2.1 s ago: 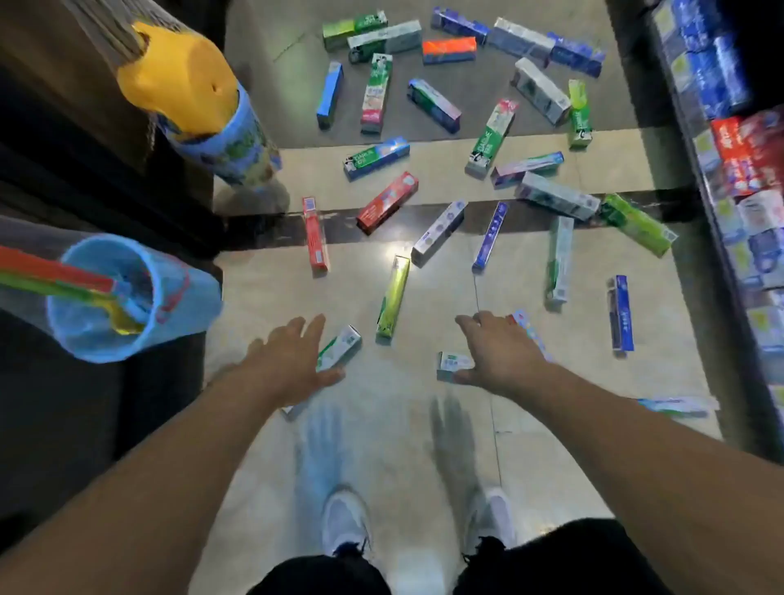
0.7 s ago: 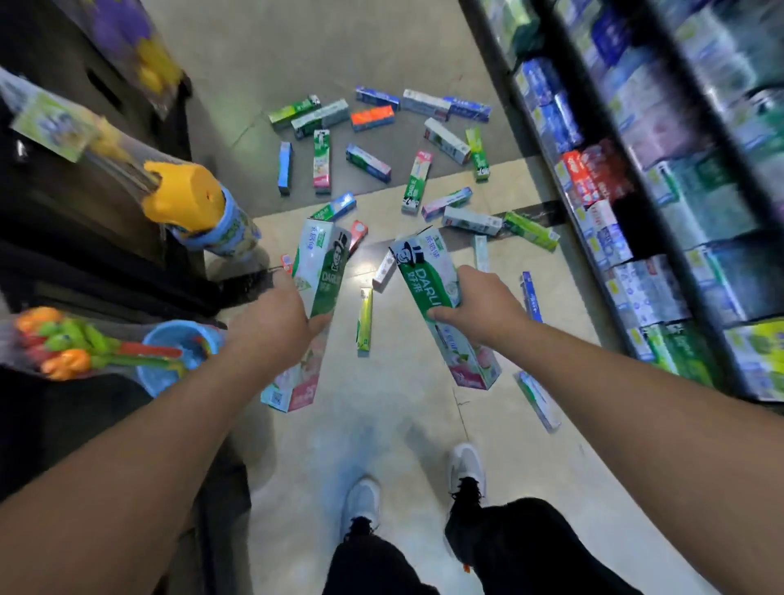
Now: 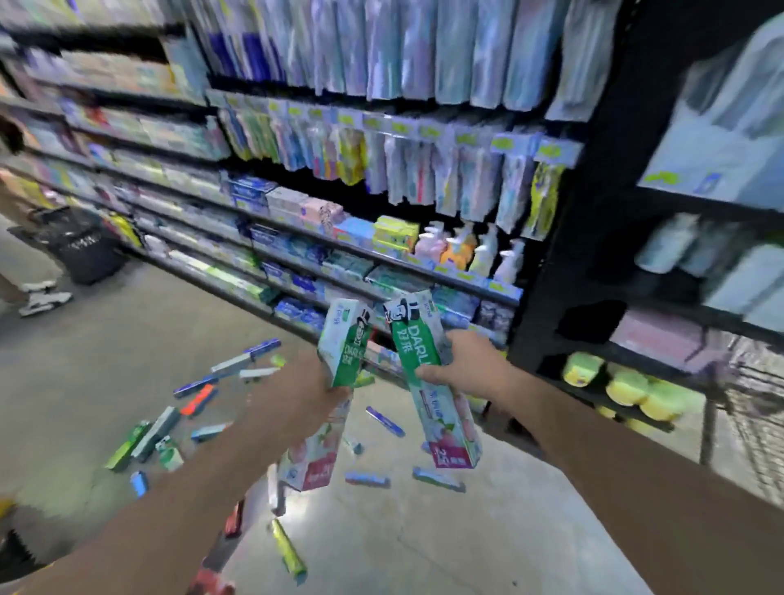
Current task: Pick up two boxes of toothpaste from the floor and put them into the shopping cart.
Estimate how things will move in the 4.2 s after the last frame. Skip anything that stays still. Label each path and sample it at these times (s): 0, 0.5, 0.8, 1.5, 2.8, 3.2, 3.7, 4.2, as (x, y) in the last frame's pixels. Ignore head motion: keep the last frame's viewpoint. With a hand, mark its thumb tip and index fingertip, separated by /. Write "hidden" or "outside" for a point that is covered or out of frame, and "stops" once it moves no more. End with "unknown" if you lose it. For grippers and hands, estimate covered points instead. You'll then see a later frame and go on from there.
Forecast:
green, white and pink Darlie toothpaste box: (330, 393) outside outside outside outside outside outside outside
green, white and pink Darlie toothpaste box: (432, 380) outside outside outside outside outside outside outside
left hand: (346, 384)/(323, 384) outside outside outside outside/(766, 453) outside/(774, 454) outside outside
right hand: (412, 370)/(428, 362) outside outside outside outside outside outside outside

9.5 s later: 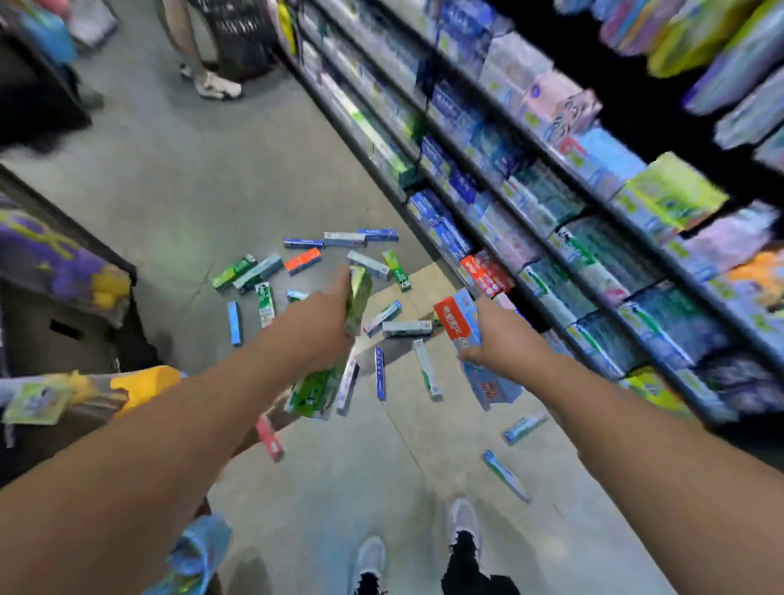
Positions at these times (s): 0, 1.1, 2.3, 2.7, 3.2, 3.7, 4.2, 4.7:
lime green toothpaste box: (332, 343) hidden hidden outside outside outside outside outside
light blue and red toothpaste box: (477, 348) hidden hidden outside outside outside outside outside

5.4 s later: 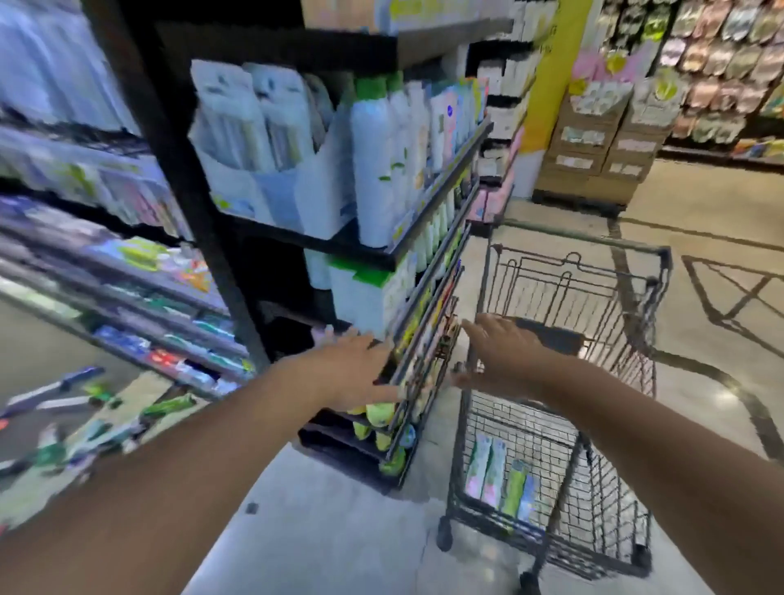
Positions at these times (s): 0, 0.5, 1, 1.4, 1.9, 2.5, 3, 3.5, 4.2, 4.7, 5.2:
white toothpaste box with blue circles: hidden hidden (45, 524) (45, 524) (45, 524) (45, 524) (45, 524) (44, 522) outside outside outside
slim dark blue toothpaste box: hidden hidden (85, 491) (85, 491) (85, 491) (85, 491) (85, 491) (83, 490) (11, 448) outside (4, 327)
left hand: (407, 392)/(391, 343) outside outside outside outside outside outside (45, 513)/(24, 506) outside outside outside

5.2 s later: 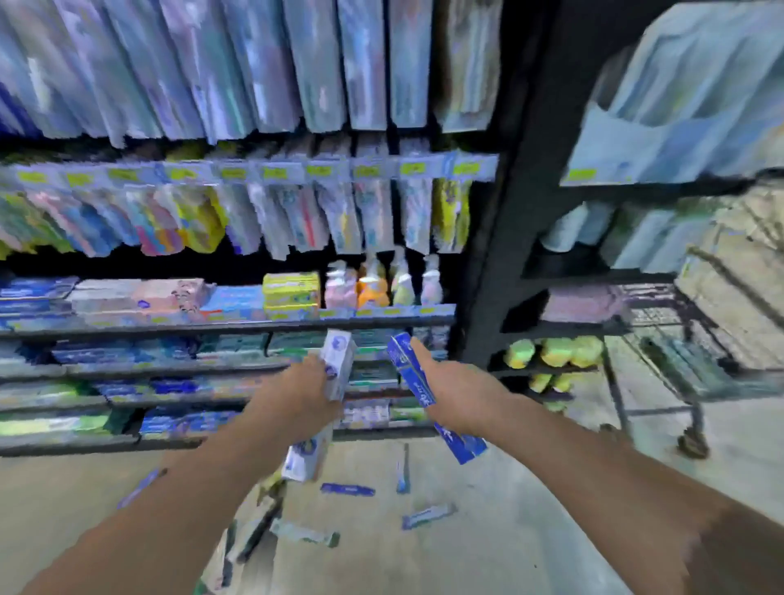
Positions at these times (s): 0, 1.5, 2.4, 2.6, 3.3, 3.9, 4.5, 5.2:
white toothpaste box with blue circles: (320, 405) outside (739, 346) (727, 359) (730, 363) (736, 359) stops
slim dark blue toothpaste box: (436, 397) outside (760, 346) (742, 357) (733, 370) (746, 360) stops
left hand: (336, 401)/(317, 380) outside (750, 343)/(722, 337) (740, 354)/(707, 350) (735, 363)/(719, 361) (774, 281)/(735, 278) outside outside/(751, 259)
right hand: (434, 396)/(415, 327) outside (768, 347)/(765, 335) (748, 356)/(747, 350) (740, 373)/(734, 365) outside outside outside

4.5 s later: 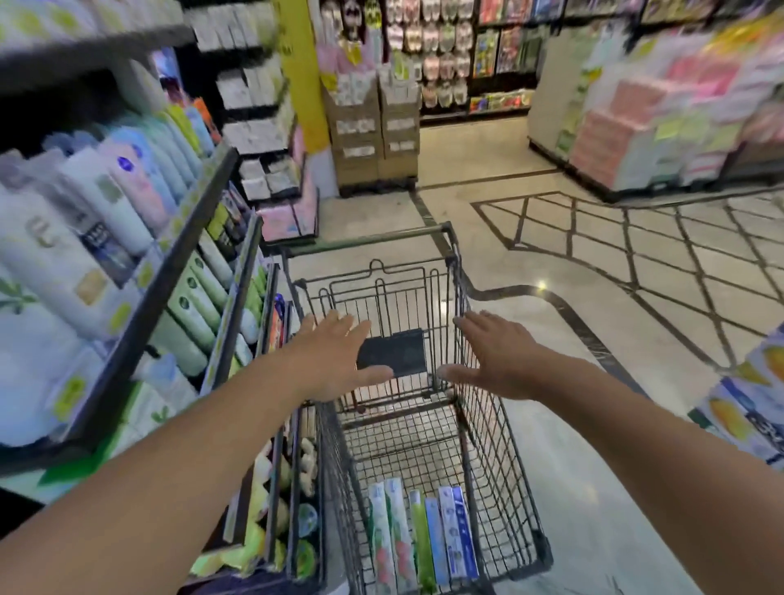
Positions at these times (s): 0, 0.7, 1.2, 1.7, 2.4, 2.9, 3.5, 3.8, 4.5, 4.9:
left hand: (391, 374)/(368, 316) outside unknown
right hand: (436, 371)/(454, 313) outside unknown

